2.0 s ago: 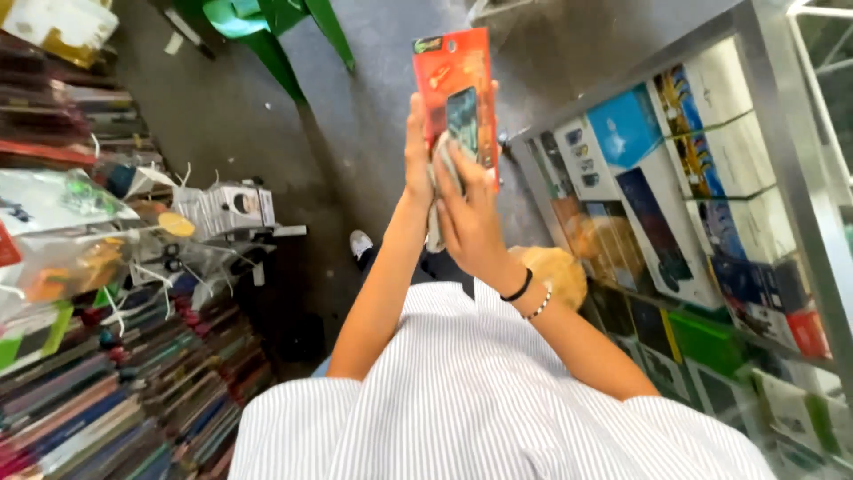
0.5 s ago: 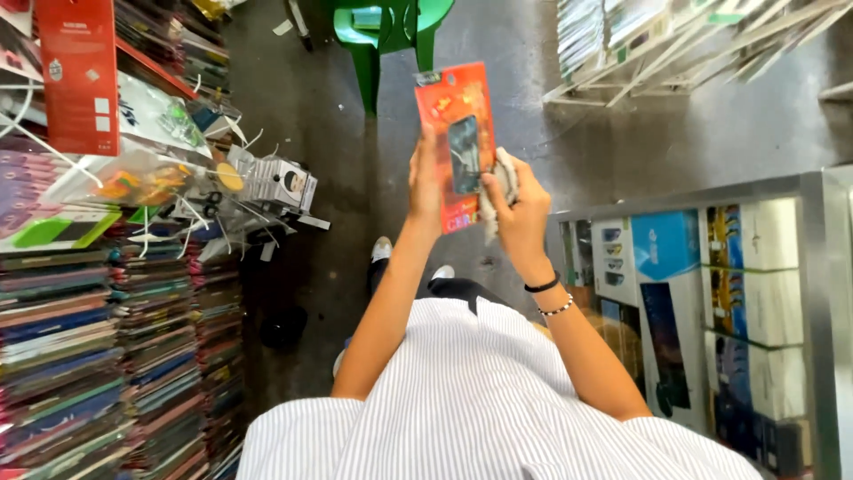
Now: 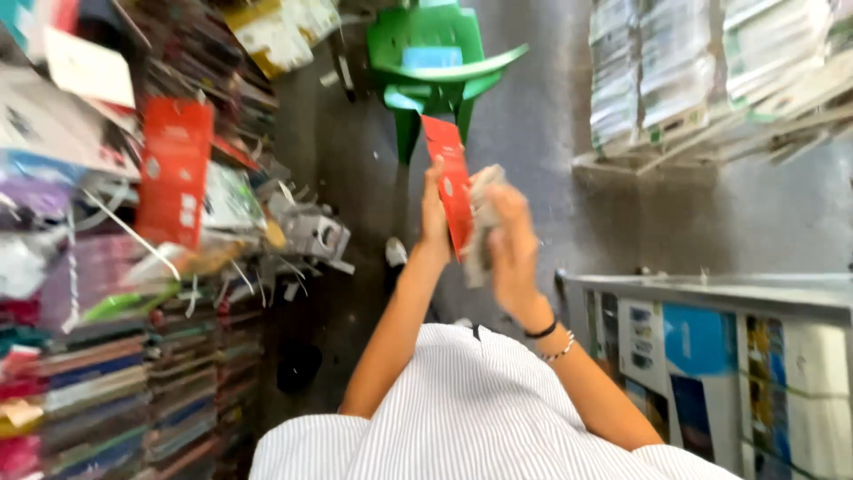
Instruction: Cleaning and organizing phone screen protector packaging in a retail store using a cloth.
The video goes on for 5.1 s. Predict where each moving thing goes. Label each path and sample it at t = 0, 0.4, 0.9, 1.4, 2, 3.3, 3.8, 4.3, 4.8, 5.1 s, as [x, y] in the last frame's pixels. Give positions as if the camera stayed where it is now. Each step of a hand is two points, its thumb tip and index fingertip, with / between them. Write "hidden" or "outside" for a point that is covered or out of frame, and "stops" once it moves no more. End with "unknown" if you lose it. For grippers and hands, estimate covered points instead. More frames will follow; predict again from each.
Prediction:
red screen protector package: [449, 184] [372, 106] outside outside outside outside outside outside hidden hidden
off-white cleaning cloth: [481, 220] outside outside hidden hidden hidden hidden hidden hidden hidden
left hand: [438, 160]/[463, 147] [347, 60]/[385, 37] outside outside outside outside outside outside outside [215, 83]/[194, 66]
right hand: [494, 225]/[487, 193] [353, 4]/outside outside outside outside outside outside outside outside [250, 28]/[232, 30]

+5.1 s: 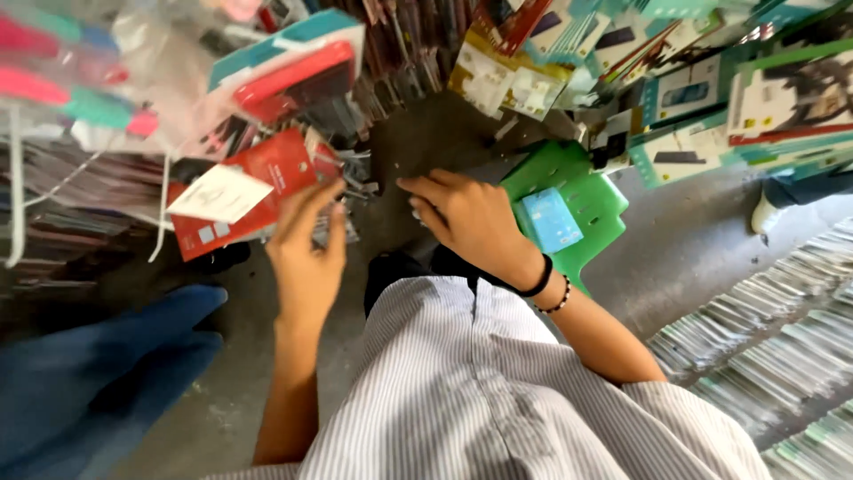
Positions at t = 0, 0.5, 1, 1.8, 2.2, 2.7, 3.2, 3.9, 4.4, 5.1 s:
red screen protector package: [260, 189] [247, 175] [357, 336] outside outside outside outside outside outside outside
off-white cleaning cloth: hidden [290, 246] [368, 394] outside outside outside outside outside outside outside
left hand: [340, 203]/[340, 180] [278, 229]/[221, 161] [341, 359]/[365, 296] outside outside outside outside outside outside outside
right hand: [417, 199]/[405, 179] [277, 234]/[282, 191] [361, 378]/[381, 352] outside outside outside outside outside outside outside

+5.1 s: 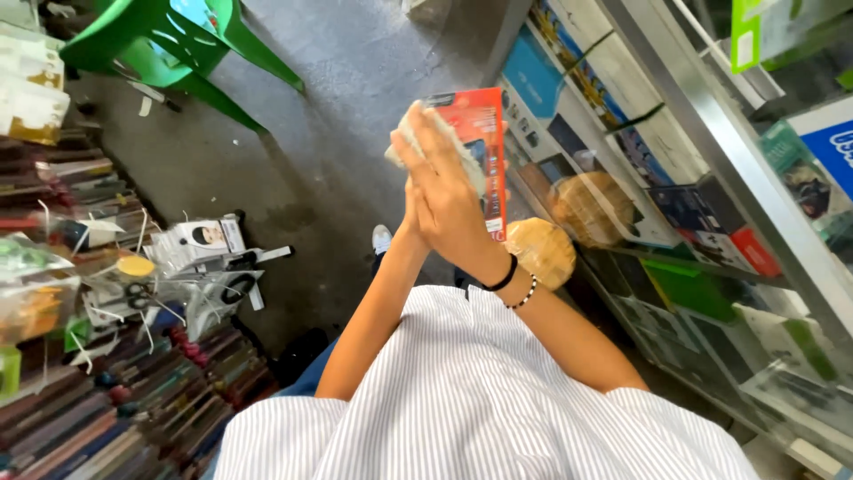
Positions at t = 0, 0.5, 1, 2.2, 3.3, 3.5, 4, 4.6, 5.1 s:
red screen protector package: [472, 163] [343, 158] [316, 149] [237, 125] [255, 142] [266, 135] [240, 137] [238, 126] [228, 141]
off-white cleaning cloth: [433, 144] [257, 152] [218, 112] [227, 176] [287, 179] [242, 208] [264, 195] [273, 198] [304, 164]
left hand: [424, 158]/[452, 130] [286, 160]/[335, 125] [261, 137]/[283, 105] [180, 112]/[245, 85] [193, 118]/[254, 80] [204, 119]/[262, 90] [175, 121]/[242, 82] [169, 114]/[237, 76] [157, 126]/[222, 84]
right hand: [430, 166]/[415, 119] [288, 174]/[241, 143] [254, 138]/[198, 99] [258, 192]/[217, 152] [299, 187]/[281, 155] [253, 222]/[239, 173] [291, 204]/[248, 165] [275, 224]/[232, 190] [312, 168]/[305, 133]

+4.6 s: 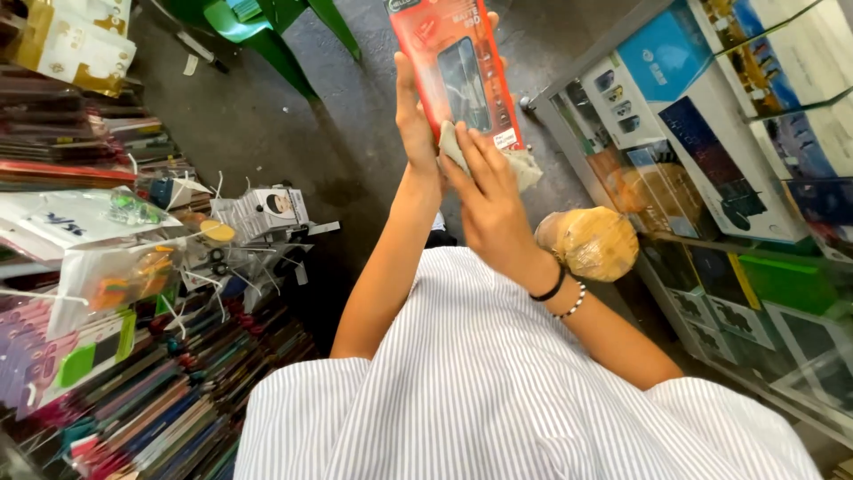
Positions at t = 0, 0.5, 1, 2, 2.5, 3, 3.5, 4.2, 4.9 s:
red screen protector package: [457, 77] [442, 94] [463, 95] [459, 85] [469, 104] [476, 104] [427, 97] [469, 104] [502, 94]
off-white cleaning cloth: [482, 160] [544, 123] [502, 132] [455, 170] [497, 93] [480, 99] [567, 100] [461, 66] [526, 61]
left hand: [394, 58]/[464, 20] [375, 71]/[448, 27] [405, 70]/[468, 37] [403, 67]/[467, 24] [411, 75]/[483, 55] [433, 74]/[499, 62] [360, 69]/[433, 28] [434, 72]/[486, 53] [456, 59]/[513, 48]
right hand: [469, 190]/[446, 149] [549, 127]/[564, 86] [498, 152]/[495, 116] [471, 180]/[467, 154] [486, 119]/[480, 88] [494, 105]/[496, 81] [593, 70]/[584, 62] [469, 62]/[462, 15] [523, 57]/[539, 1]

